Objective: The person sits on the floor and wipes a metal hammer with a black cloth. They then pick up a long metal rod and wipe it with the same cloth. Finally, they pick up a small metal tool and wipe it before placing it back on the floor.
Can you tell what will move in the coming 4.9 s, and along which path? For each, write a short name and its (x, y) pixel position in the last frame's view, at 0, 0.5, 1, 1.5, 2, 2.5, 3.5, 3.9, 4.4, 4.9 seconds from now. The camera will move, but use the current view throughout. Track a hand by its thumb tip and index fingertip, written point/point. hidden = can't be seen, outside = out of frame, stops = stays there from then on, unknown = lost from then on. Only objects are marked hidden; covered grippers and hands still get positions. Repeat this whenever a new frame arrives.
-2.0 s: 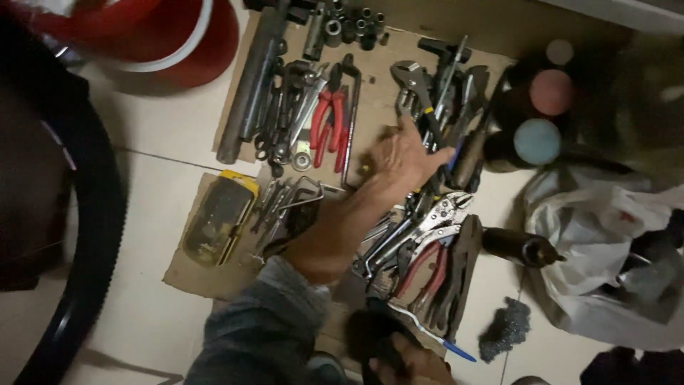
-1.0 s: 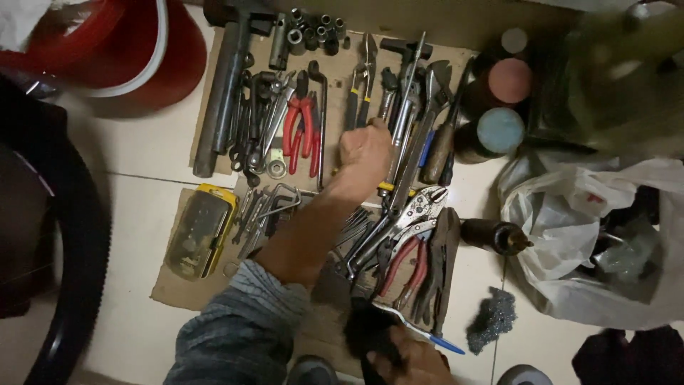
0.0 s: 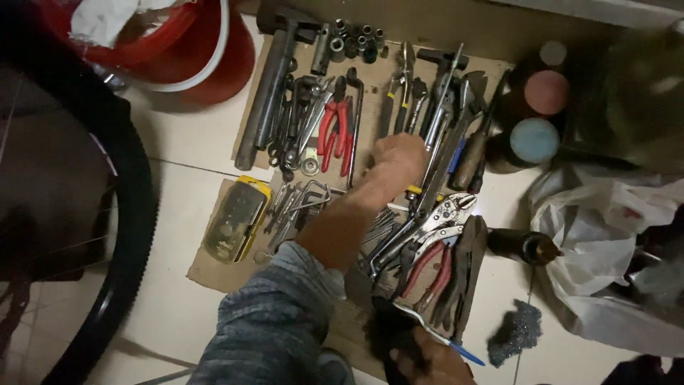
small metal hammer: (433, 94) (433, 94) (433, 94) (433, 94) (433, 94) (433, 94) (433, 94) (433, 94) (425, 107) (415, 96)
black cloth: (391, 334) (391, 338) (390, 341) (392, 338) (395, 339) (397, 340) (400, 341) (401, 342) (406, 346) (415, 326)
yellow T-handle wrench: (434, 126) (435, 123) (440, 131) (432, 135) (465, 119) (468, 145) (444, 136) stops
left hand: (410, 168)/(403, 168) (414, 169)/(411, 173) (416, 180)/(413, 181) (418, 189)/(405, 190) (404, 179)/(403, 172) (452, 178)/(435, 187) (408, 174)/(405, 151) (414, 171)/(409, 168) (421, 149)/(422, 154) (411, 136)/(416, 162)
right hand: (394, 354)/(408, 327) (390, 360)/(407, 332) (391, 362)/(399, 341) (391, 360)/(401, 332) (393, 371)/(384, 362) (400, 363)/(404, 348) (398, 360)/(410, 339) (396, 361)/(406, 341) (417, 380)/(413, 341) (432, 342)/(436, 302)

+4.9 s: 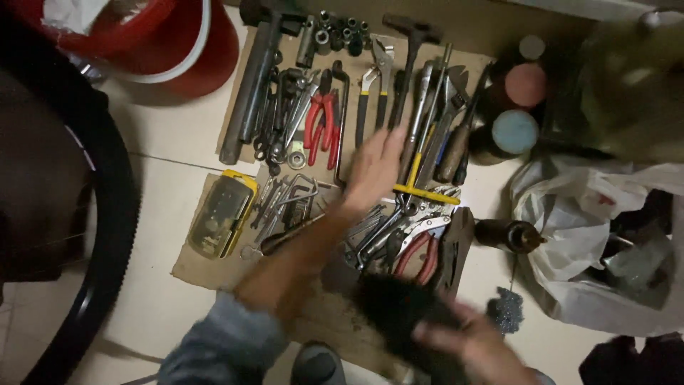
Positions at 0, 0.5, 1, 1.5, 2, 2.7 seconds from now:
small metal hammer: (402, 88) (426, 159) (432, 157) (410, 194) (384, 251) (387, 268)
black cloth: (404, 315) (415, 204) (419, 205) (411, 222) (434, 185) (428, 245)
left hand: (398, 127)/(404, 153) (399, 241)/(400, 250) (401, 252)/(401, 275) (388, 281)/(391, 270) (352, 284)/(336, 304) outside/(385, 256)
right hand: (421, 331)/(425, 292) (386, 189)/(402, 178) (397, 210)/(414, 193) (390, 229)/(397, 201) (444, 215)/(445, 173) (445, 203)/(417, 213)

